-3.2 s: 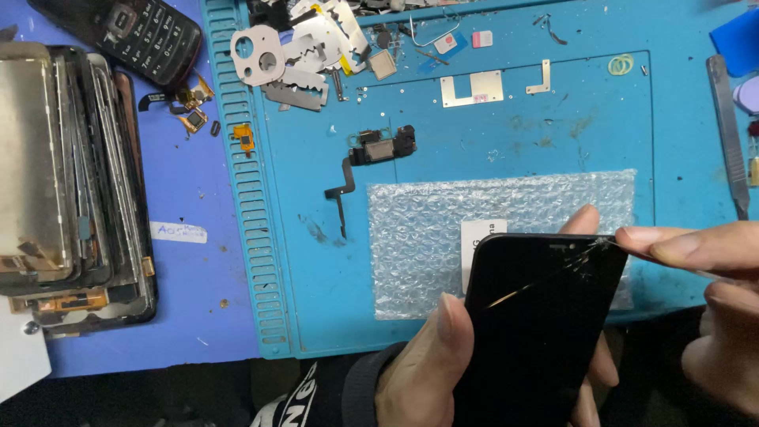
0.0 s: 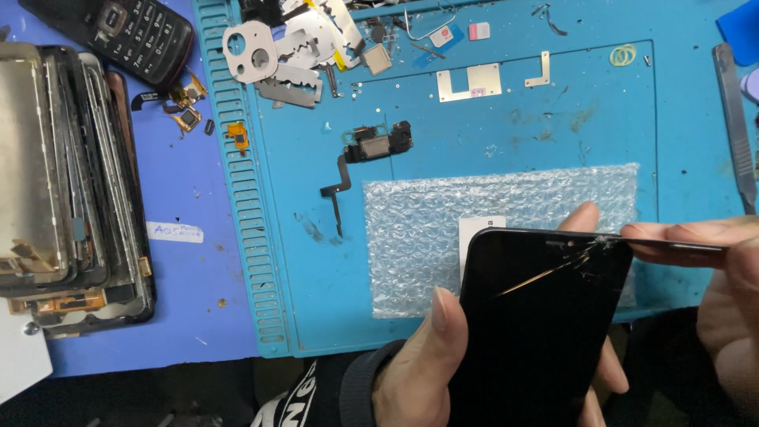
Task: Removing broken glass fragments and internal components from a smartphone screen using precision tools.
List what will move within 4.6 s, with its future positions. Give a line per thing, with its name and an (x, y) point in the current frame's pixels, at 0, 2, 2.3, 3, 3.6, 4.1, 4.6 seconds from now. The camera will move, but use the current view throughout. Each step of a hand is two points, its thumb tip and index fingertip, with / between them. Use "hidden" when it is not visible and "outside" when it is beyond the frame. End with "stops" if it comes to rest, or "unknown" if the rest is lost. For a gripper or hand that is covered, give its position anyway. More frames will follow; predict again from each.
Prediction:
cracked black smartphone screen: (536, 336) (558, 349) stops
left hand: (433, 279)/(556, 249) (454, 296)/(582, 266) (449, 291)/(578, 260) (454, 298)/(589, 267) (450, 285)/(582, 261) (447, 291)/(585, 264) (453, 287)/(584, 259)

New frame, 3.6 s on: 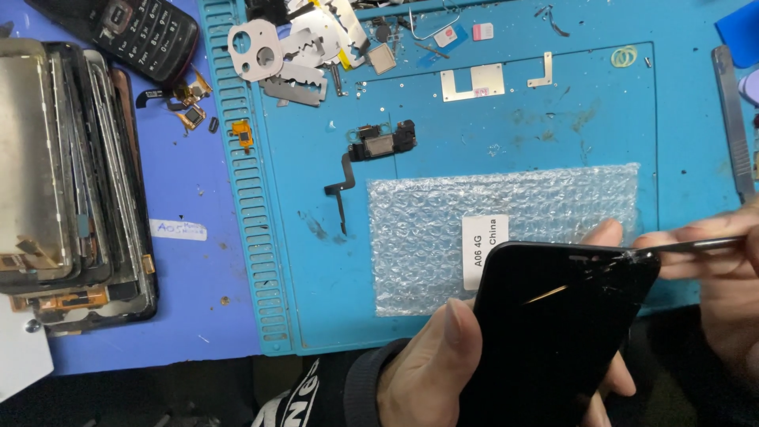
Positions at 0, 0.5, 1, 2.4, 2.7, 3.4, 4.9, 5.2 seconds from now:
cracked black smartphone screen: (553, 344) (553, 343) (553, 342) (544, 337) (547, 336) (546, 338) (573, 355) (531, 317)
thin metal scalpel: (719, 243) (722, 250) (716, 251) hidden (711, 240) (714, 251) (744, 255) outside
left hand: (445, 284)/(576, 259) (442, 289)/(579, 262) (448, 286)/(578, 258) (436, 278)/(565, 258) (440, 280)/(567, 257) (449, 283)/(572, 260) (485, 314)/(609, 233) (440, 300)/(559, 221)
right hand: (736, 246)/(688, 243) (736, 263)/(690, 248) (752, 260)/(696, 243) unknown

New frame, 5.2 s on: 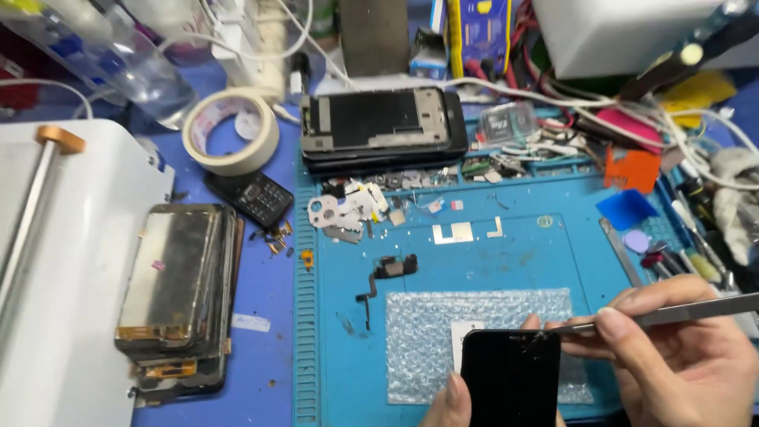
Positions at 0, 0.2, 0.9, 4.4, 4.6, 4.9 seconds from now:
cracked black smartphone screen: (510, 385) (500, 379) outside (468, 405) stops
thin metal scalpel: (670, 314) (672, 300) (654, 354) hidden hidden hidden
left hand: (445, 361)/(525, 325) (436, 345)/(518, 308) (423, 361)/(495, 316) outside/(481, 330) outside/(480, 329) outside/(478, 328)
right hand: (613, 314)/(628, 303) (604, 301)/(614, 289) (603, 339)/(625, 333) unknown

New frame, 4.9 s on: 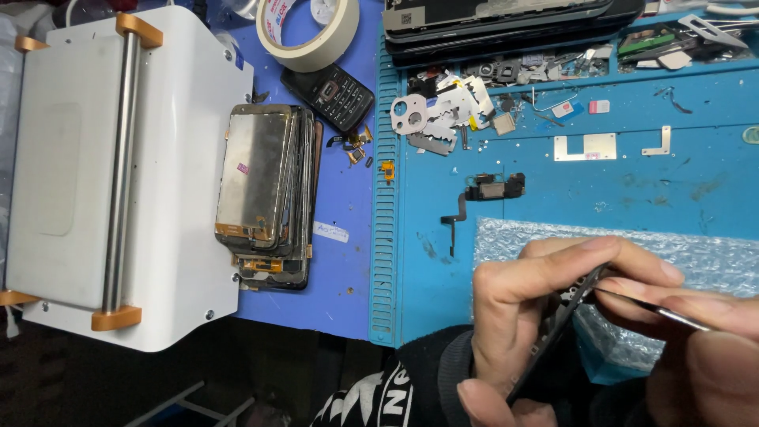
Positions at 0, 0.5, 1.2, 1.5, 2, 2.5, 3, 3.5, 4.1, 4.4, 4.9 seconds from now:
cracked black smartphone screen: (561, 346) (562, 337) (527, 336) (529, 326) (570, 344) (582, 333) (597, 324) (609, 325) (603, 327) stops
thin metal scalpel: hidden (696, 291) outside outside outside outside outside outside outside outside outside
left hand: (455, 366)/(590, 263) (460, 360)/(602, 256) (400, 331)/(562, 250) (403, 250)/(551, 234) (472, 220)/(602, 266) (500, 212)/(626, 256) (511, 220)/(645, 281) (529, 232)/(658, 301) (523, 228)/(648, 302) (524, 227)/(648, 300) (521, 223)/(644, 303)

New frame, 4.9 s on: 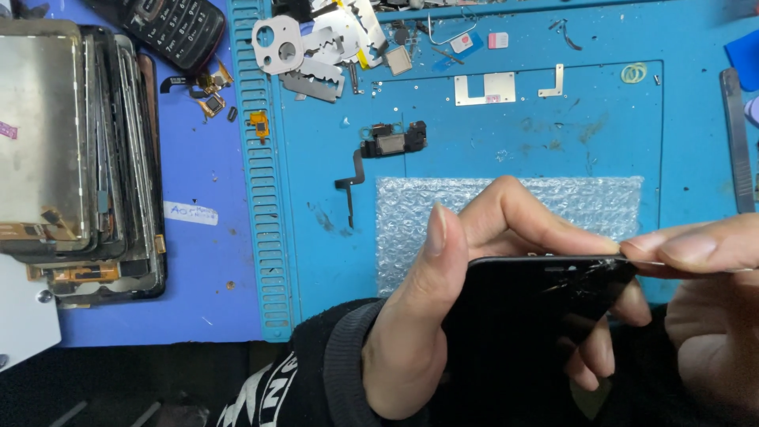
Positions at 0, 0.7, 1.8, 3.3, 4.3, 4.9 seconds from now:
cracked black smartphone screen: (525, 332) (527, 339) (464, 414) hidden hidden (414, 416)
thin metal scalpel: (706, 270) (696, 243) (675, 329) (593, 318) (649, 295) (692, 312)
right hand: (704, 275)/(667, 249) (739, 215)/(702, 238) (690, 354)/(715, 321) (643, 335)/(577, 265) (645, 332)/(671, 288) (662, 251)/(664, 197)

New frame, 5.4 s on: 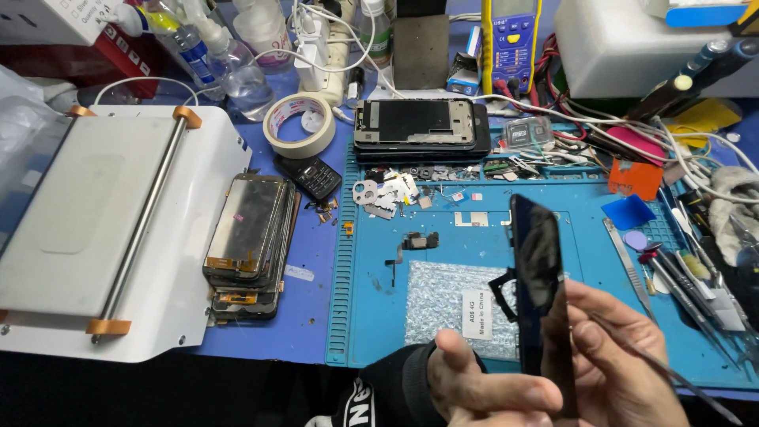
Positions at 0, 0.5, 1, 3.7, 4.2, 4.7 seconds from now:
cracked black smartphone screen: (541, 302) (552, 284) (464, 271) (484, 286) (477, 280) (492, 277)
thin metal scalpel: (652, 361) (712, 357) (699, 300) hidden hidden (578, 364)
left hand: (522, 384)/(548, 395) (519, 337)/(565, 300) (411, 248)/(518, 242) (418, 273)/(445, 244) (410, 272)/(452, 241) (407, 266)/(456, 242)
right hand: (581, 324)/(572, 296) (605, 307)/(618, 264) (661, 267)/(649, 223) unknown

